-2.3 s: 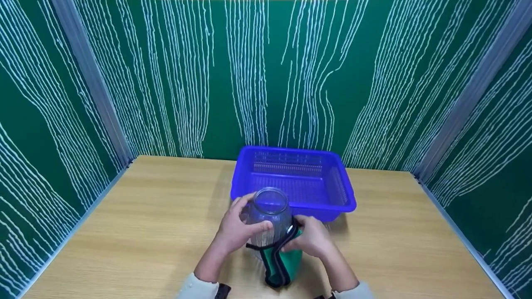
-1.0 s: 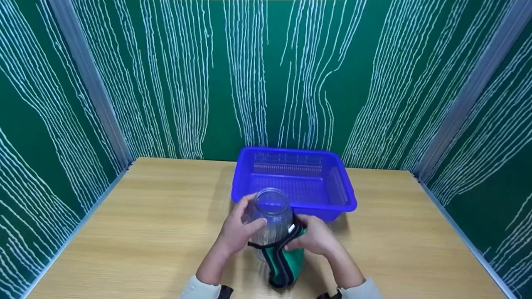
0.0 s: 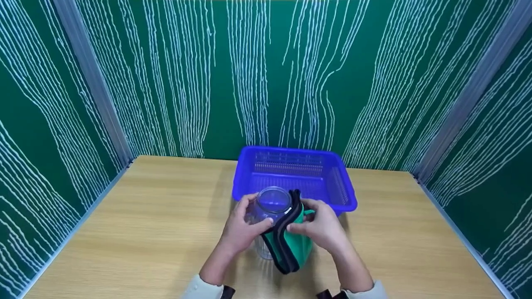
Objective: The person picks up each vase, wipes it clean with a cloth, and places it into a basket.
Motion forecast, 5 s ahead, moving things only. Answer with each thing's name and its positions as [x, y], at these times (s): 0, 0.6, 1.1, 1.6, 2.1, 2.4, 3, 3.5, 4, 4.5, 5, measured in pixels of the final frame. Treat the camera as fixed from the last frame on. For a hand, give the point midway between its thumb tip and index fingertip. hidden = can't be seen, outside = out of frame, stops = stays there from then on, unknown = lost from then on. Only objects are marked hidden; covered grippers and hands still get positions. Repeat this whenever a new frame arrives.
green cloth with black trim: [289, 238] [289, 236] [286, 240] [282, 256] [282, 264] [281, 262] [285, 244] [287, 237] [285, 237] [284, 241] [284, 242]
right hand: [304, 212] [303, 208] [302, 214] [299, 234] [295, 243] [297, 238] [302, 221] [302, 211] [301, 209] [301, 215] [301, 219]

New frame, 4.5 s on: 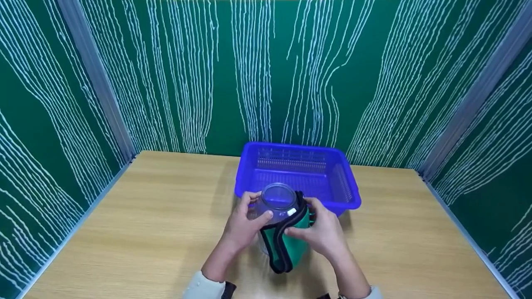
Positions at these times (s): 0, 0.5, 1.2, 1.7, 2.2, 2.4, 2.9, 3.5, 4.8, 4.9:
green cloth with black trim: [287, 238] [286, 239] [284, 251] [285, 254] [286, 257] [286, 258] [286, 259] [286, 256] [293, 235] [293, 234]
right hand: [304, 212] [304, 216] [303, 228] [303, 231] [302, 233] [301, 233] [300, 233] [302, 231] [309, 209] [309, 207]

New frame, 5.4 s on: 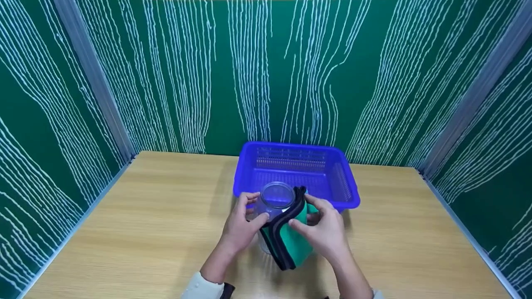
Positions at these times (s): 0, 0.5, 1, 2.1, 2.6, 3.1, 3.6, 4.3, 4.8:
green cloth with black trim: [291, 234] [286, 235] [284, 239] [282, 254] [283, 245] [287, 233] [287, 230] [287, 235] [286, 239]
right hand: [307, 206] [302, 207] [299, 217] [296, 233] [302, 221] [301, 208] [301, 205] [301, 210] [301, 220]

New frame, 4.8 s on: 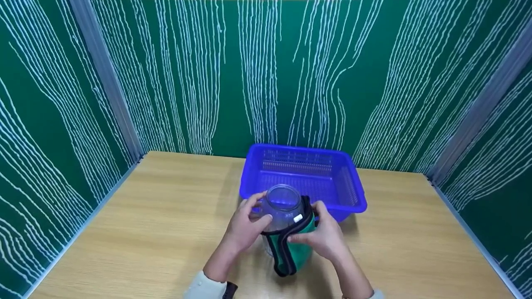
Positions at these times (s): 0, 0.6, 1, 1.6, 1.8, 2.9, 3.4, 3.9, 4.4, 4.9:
green cloth with black trim: [292, 242] [289, 252] [287, 261] [289, 257] [290, 251] [291, 244] [288, 255] [289, 258] [291, 246] [294, 238]
right hand: [307, 223] [306, 230] [302, 234] [307, 233] [309, 229] [310, 220] [307, 235] [306, 235] [310, 224] [310, 213]

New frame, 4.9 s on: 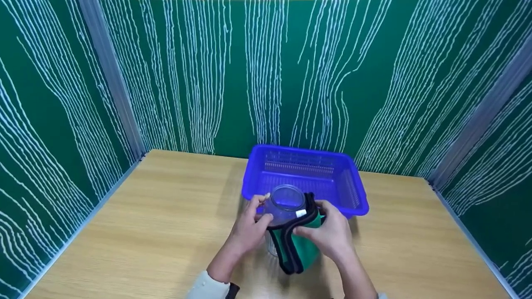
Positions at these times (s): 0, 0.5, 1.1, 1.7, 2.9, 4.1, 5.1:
green cloth with black trim: [297, 239] [297, 238] [294, 241] [293, 244] [290, 252] stops
right hand: [314, 214] [315, 211] [313, 217] [313, 224] [310, 233] stops

